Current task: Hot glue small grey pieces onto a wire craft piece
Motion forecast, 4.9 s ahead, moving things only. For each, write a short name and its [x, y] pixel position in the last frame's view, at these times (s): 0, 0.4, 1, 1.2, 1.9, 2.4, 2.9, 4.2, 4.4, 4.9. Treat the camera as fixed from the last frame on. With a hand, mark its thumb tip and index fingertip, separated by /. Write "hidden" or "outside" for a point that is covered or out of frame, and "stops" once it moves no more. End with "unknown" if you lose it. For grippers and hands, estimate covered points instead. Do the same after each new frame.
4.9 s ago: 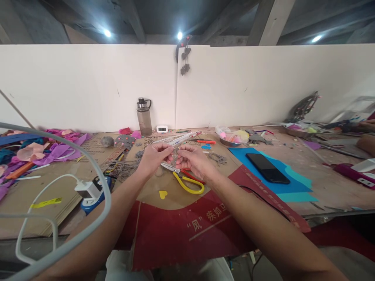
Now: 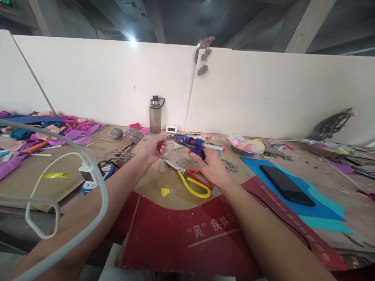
blue hot glue gun: [193, 144] [193, 145] [193, 146] [193, 144] [193, 145] [193, 145] [200, 139] hidden hidden [198, 156]
small grey wire craft piece: [169, 138] [169, 138] [169, 137] [169, 137] [169, 138] [168, 137] [165, 135] [188, 151] [187, 152] [174, 144]
left hand: [166, 139]/[164, 140] [167, 139]/[165, 140] [167, 139]/[164, 140] [166, 138]/[164, 140] [167, 138]/[164, 140] [166, 138]/[163, 140] [163, 136]/[161, 138] [187, 147]/[185, 154] [187, 149]/[183, 153] [175, 143]/[171, 147]
right hand: [192, 152]/[191, 152] [191, 153]/[191, 153] [191, 153]/[190, 149] [191, 153]/[191, 149] [191, 153]/[191, 149] [191, 153]/[191, 151] [196, 148]/[196, 146] [189, 151]/[192, 154] [190, 150]/[190, 154] [188, 164]/[183, 157]

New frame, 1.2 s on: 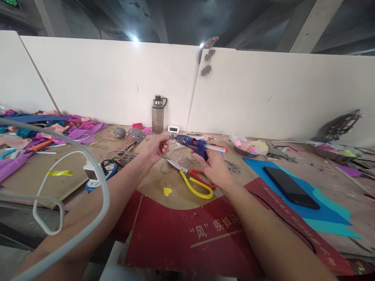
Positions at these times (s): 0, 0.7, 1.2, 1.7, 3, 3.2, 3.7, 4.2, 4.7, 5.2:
blue hot glue gun: [196, 144] [196, 145] [196, 145] [203, 139] hidden hidden [200, 156] stops
small grey wire craft piece: [172, 137] [172, 137] [171, 137] [168, 134] [191, 151] [190, 151] [176, 144] [175, 143] [175, 144] [179, 145]
left hand: [169, 138]/[166, 140] [169, 138]/[167, 140] [169, 137]/[166, 139] [166, 135]/[164, 138] [190, 147]/[188, 154] [190, 149]/[186, 153] [178, 142]/[174, 147] [176, 143]/[173, 147] [176, 143]/[172, 146] [180, 145]/[176, 149]
right hand: [194, 153]/[193, 149] [194, 153]/[193, 149] [194, 153]/[194, 151] [199, 148]/[198, 146] [192, 151]/[194, 154] [193, 150]/[193, 154] [190, 164]/[186, 157] [188, 162]/[185, 157] [189, 162]/[183, 160] [194, 151]/[187, 151]

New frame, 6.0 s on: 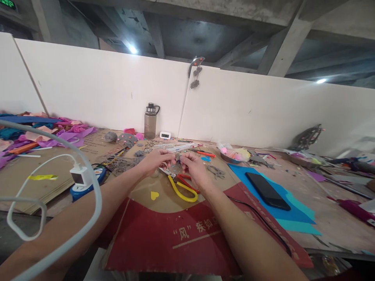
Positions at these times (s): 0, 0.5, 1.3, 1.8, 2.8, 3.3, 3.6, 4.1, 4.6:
blue hot glue gun: [188, 162] [188, 162] [188, 162] [188, 162] [188, 162] [188, 162] [188, 162] [188, 163] [196, 153]
small grey wire craft piece: [178, 158] [176, 159] [176, 159] [179, 156] [178, 157] [178, 154] [171, 147] stops
left hand: [177, 156]/[176, 161] [175, 161]/[172, 163] [178, 159]/[174, 163] [180, 156]/[176, 160] [179, 159]/[176, 162] [177, 155]/[174, 157] [171, 148]/[168, 151] stops
right hand: [180, 158]/[182, 161] [178, 158]/[180, 161] [179, 156]/[179, 158] [181, 155]/[183, 159] [179, 156]/[175, 151] [180, 155]/[182, 158] [189, 158]/[192, 163] [192, 169]/[193, 168] [199, 159]/[202, 157]

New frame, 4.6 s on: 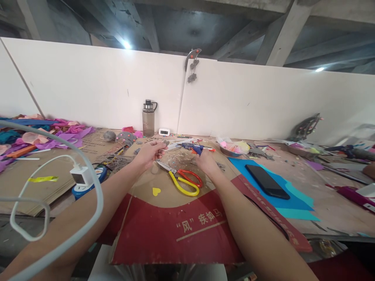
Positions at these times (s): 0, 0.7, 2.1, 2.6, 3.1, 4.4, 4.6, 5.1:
blue hot glue gun: [195, 148] [183, 156] stops
small grey wire craft piece: [167, 144] [171, 147] [177, 151] stops
left hand: [169, 144]/[165, 146] [171, 148]/[168, 150] [178, 153]/[175, 159] [176, 150]/[177, 154] [176, 149]/[173, 154] [174, 145]/[177, 154] [180, 154]/[178, 155] [177, 150]/[173, 151]
right hand: [198, 154]/[201, 152] [186, 151]/[184, 152] [181, 150]/[176, 148] [181, 150]/[184, 156] [181, 148]/[181, 155] [181, 150]/[183, 156] [181, 150]/[183, 155] [181, 150]/[180, 149]

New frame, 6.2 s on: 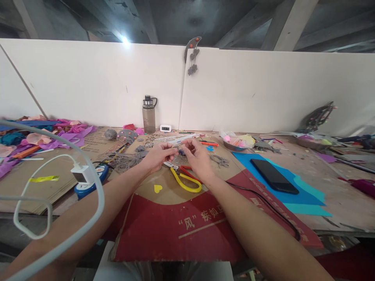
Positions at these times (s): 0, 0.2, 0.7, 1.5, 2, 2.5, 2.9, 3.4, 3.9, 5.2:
left hand: [180, 149]/[176, 152] [180, 152]/[176, 154] [179, 155]/[176, 158] [178, 150]/[176, 146] [179, 149]/[179, 144] [178, 151]/[177, 147] [177, 150]/[175, 147] [180, 150]/[176, 146] [178, 150]/[176, 146] [177, 151]/[176, 151]
right hand: [183, 147]/[181, 144] [184, 148]/[180, 145] [186, 148]/[186, 151] [184, 147]/[182, 143] [180, 148]/[177, 150] [187, 143]/[186, 144] [190, 143]/[190, 147] [178, 149]/[178, 155] [178, 148]/[181, 154] [180, 146]/[180, 148]

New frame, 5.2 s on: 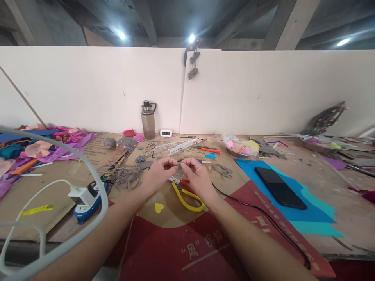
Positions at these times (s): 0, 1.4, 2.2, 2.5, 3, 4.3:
small grey wire craft piece: [179, 165] [179, 165] [171, 158] [177, 163] [175, 160] [180, 166]
left hand: [179, 167]/[178, 166] [174, 158]/[178, 166] [172, 157]/[170, 165] [177, 162]/[175, 169] [176, 160]/[174, 167] [180, 167]/[179, 170]
right hand: [182, 163]/[182, 164] [183, 163]/[187, 169] [193, 158]/[190, 163] [182, 164]/[182, 166] [188, 161]/[187, 167] [184, 165]/[184, 168]

